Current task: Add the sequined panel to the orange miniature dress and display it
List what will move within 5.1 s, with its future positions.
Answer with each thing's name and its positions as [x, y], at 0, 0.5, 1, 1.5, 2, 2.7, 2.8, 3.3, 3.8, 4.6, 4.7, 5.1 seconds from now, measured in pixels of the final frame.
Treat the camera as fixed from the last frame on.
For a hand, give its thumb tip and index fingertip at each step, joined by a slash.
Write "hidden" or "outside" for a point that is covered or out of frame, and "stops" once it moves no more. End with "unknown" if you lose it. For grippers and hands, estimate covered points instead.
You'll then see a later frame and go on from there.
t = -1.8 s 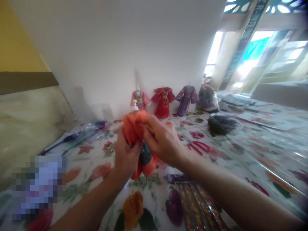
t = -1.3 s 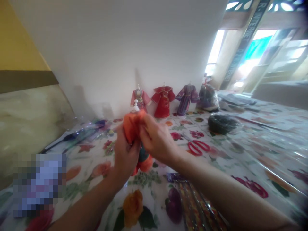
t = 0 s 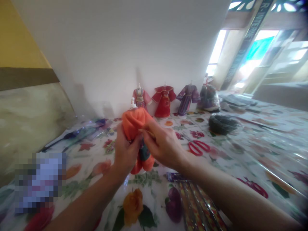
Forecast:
left hand: [142, 131]/[133, 126] [143, 133]/[133, 125] [144, 133]/[133, 124] [142, 133]/[134, 126] [145, 132]/[135, 125] [142, 135]/[135, 128] [142, 136]/[135, 131] [144, 134]/[135, 127] [145, 133]/[135, 125] [142, 137]/[135, 132] [142, 137]/[136, 133] [143, 133]/[134, 125]
right hand: [145, 133]/[145, 135] [149, 128]/[148, 130] [149, 132]/[147, 134] [151, 137]/[147, 137] [151, 130]/[149, 131] [148, 132]/[149, 136] [148, 133]/[148, 137] [147, 129]/[148, 133] [149, 130]/[148, 133] [145, 131]/[145, 135] [145, 130]/[146, 135] [149, 133]/[146, 133]

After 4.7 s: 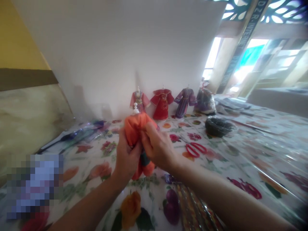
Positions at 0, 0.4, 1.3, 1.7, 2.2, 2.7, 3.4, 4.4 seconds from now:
left hand: [141, 138]/[134, 135] [142, 135]/[133, 127] [142, 138]/[135, 132] [142, 135]/[134, 127] [144, 136]/[136, 125] [145, 136]/[136, 124] [143, 138]/[136, 134] [144, 135]/[135, 131]

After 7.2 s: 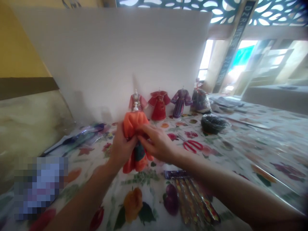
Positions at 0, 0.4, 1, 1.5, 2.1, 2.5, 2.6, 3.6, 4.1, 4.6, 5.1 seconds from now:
orange miniature dress on mannequin: [136, 139] [136, 139] [134, 140] [135, 139] [137, 138] [136, 139] [135, 141] [140, 140] [144, 139] [144, 139] [143, 142]
right hand: [141, 137]/[136, 135] [143, 142]/[136, 136] [143, 146]/[135, 140] [147, 112]/[145, 106] [135, 107]/[138, 112] [135, 107]/[135, 112] [135, 108]/[134, 113] [138, 108]/[132, 110] [148, 108]/[145, 105] [175, 134]/[171, 127] [147, 128]/[147, 116]

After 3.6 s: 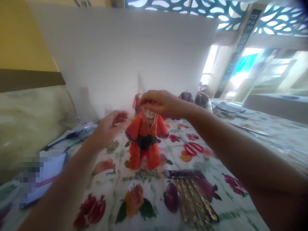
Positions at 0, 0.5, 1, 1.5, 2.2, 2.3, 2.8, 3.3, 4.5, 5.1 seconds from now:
left hand: [131, 121]/[129, 115] [129, 119]/[127, 110] [134, 119]/[133, 111] [144, 126]/[136, 110] [147, 133]/[142, 120] [147, 132]/[143, 120] [150, 133]/[144, 121] [144, 131]/[142, 120] [149, 131]/[143, 119] [149, 131]/[146, 120]
right hand: [146, 106]/[140, 108] [157, 107]/[153, 104] [180, 134]/[176, 127] [153, 126]/[153, 116] [149, 129]/[150, 121] [149, 129]/[149, 121] [146, 131]/[147, 124] [145, 130]/[147, 122] [149, 132]/[149, 129] [150, 122]/[147, 114]

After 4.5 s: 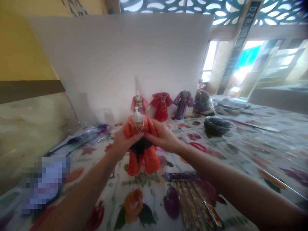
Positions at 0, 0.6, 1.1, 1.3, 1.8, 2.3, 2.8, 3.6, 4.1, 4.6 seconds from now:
sequined panel with purple band: [191, 199] [191, 199] [191, 199] [191, 199] [191, 199] [191, 199] [191, 199] [189, 198] [138, 163] [137, 153]
right hand: [145, 134]/[145, 131] [144, 124]/[141, 116] [143, 125]/[140, 116] [142, 127]/[140, 115] [142, 133]/[139, 115] [167, 145]/[166, 144] [188, 177]/[187, 174] [185, 177]/[180, 175] [141, 146]/[142, 145] [140, 136]/[145, 137]

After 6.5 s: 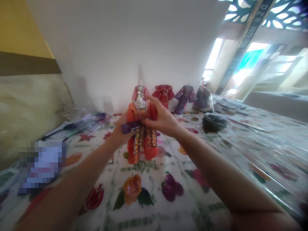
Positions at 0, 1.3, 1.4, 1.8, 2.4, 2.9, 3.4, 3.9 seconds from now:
right hand: [145, 121]/[144, 95] [146, 122]/[145, 100] [146, 122]/[145, 100] [146, 122]/[145, 100] [146, 122]/[145, 100] [146, 122]/[144, 101] [145, 122]/[144, 101] [146, 122]/[143, 103]

